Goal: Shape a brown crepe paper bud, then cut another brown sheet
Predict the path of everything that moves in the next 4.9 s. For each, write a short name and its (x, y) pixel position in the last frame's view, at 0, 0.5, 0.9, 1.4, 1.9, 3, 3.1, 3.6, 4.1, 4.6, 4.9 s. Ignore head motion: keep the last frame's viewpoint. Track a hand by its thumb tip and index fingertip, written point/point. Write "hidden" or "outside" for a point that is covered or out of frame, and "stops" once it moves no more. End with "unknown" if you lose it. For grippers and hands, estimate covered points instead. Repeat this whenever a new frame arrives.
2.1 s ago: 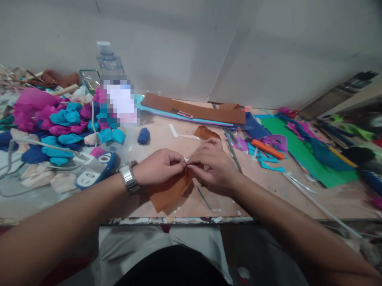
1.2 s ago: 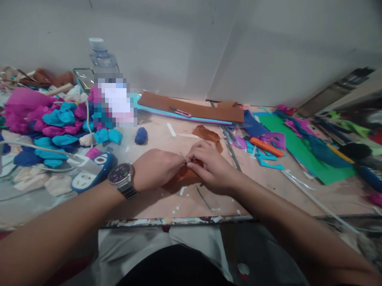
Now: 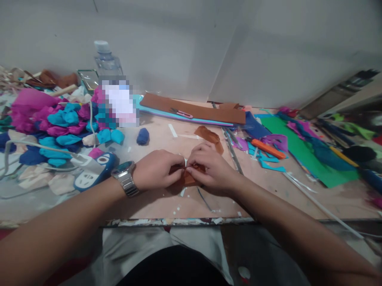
brown crepe paper strip: (188, 178) (187, 179) (186, 181) (185, 182) (182, 185) (180, 186) (180, 187) (179, 188) stops
left hand: (183, 170)/(180, 173) (184, 168)/(179, 174) (187, 171)/(184, 175) (187, 170)/(181, 178) (188, 172)/(179, 180) (188, 172)/(172, 178) (188, 172)/(172, 178) (190, 172)/(172, 177) (185, 174)/(182, 180) (192, 167)/(177, 178) (190, 167)/(178, 177)

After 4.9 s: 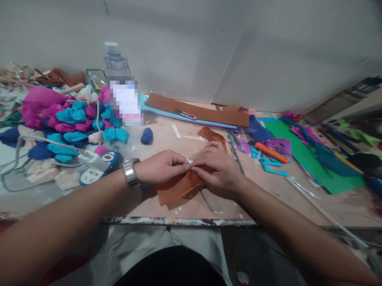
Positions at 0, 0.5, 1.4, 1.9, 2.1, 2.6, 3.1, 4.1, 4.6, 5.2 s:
brown crepe paper strip: (180, 188) (190, 179) (191, 178) (190, 182) (190, 181) (191, 178) (192, 179) (191, 182) (190, 182) (187, 179)
left hand: (194, 167)/(181, 177) (190, 167)/(186, 174) (190, 171)/(188, 174) (190, 171)/(189, 176) (189, 171)/(187, 176) (188, 172)/(183, 177) (189, 172)/(185, 176) (192, 174)/(188, 179) (189, 172)/(186, 178) (175, 171)/(182, 176)
right hand: (192, 168)/(190, 169) (192, 164)/(193, 167) (193, 170)/(193, 170) (196, 171)/(196, 173) (194, 172)/(194, 172) (197, 168)/(192, 169) (197, 167)/(196, 170) (194, 170)/(197, 173) (194, 170)/(196, 173) (199, 169)/(201, 173)

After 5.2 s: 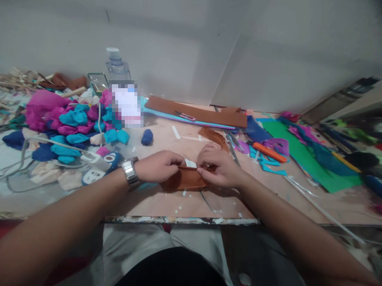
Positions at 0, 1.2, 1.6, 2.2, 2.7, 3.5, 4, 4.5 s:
brown crepe paper strip: (187, 179) (183, 191) (186, 188) (183, 189) (182, 185) (182, 180) stops
left hand: (174, 171)/(182, 175) (190, 180)/(181, 184) (183, 177)/(178, 183) (189, 178)/(179, 183) (191, 174)/(183, 180) (191, 168)/(184, 175) stops
right hand: (198, 169)/(201, 172) (194, 176)/(194, 180) (197, 175)/(197, 179) (192, 176)/(190, 178) (191, 170)/(189, 171) (191, 169)/(189, 168) stops

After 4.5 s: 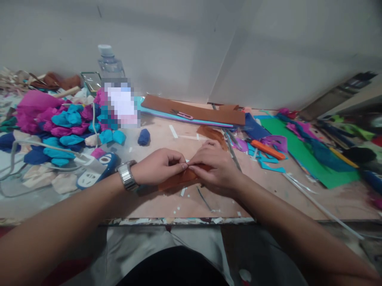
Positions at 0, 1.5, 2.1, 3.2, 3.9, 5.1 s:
brown crepe paper strip: (182, 180) (188, 177) (184, 170) (185, 171) (187, 176) (188, 174)
left hand: (189, 166)/(181, 174) (188, 166)/(180, 170) (169, 133)/(162, 141) (191, 148)/(180, 158) (187, 166)/(179, 174) (189, 165)/(177, 175)

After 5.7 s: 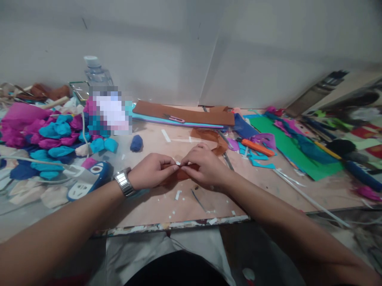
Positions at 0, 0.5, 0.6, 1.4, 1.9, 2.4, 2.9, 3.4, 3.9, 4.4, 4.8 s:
left hand: (181, 167)/(174, 177) (181, 168)/(173, 179) (181, 169)/(175, 179) (180, 172)/(172, 181) (176, 173)/(176, 179) (180, 170)/(178, 179) stops

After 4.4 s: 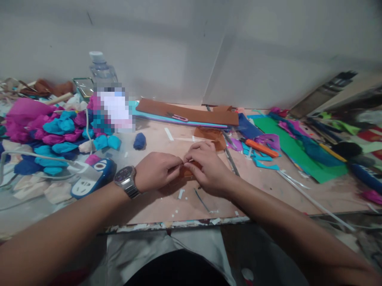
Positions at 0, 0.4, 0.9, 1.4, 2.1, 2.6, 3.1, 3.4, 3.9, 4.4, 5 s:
left hand: (181, 167)/(176, 173) (182, 166)/(178, 171) (182, 166)/(183, 169) (181, 168)/(183, 171) (183, 166)/(185, 170) (184, 168)/(181, 176) (187, 167)/(177, 179) (184, 166)/(178, 179) (182, 168)/(177, 176) (185, 164)/(179, 172) (184, 166)/(181, 170)

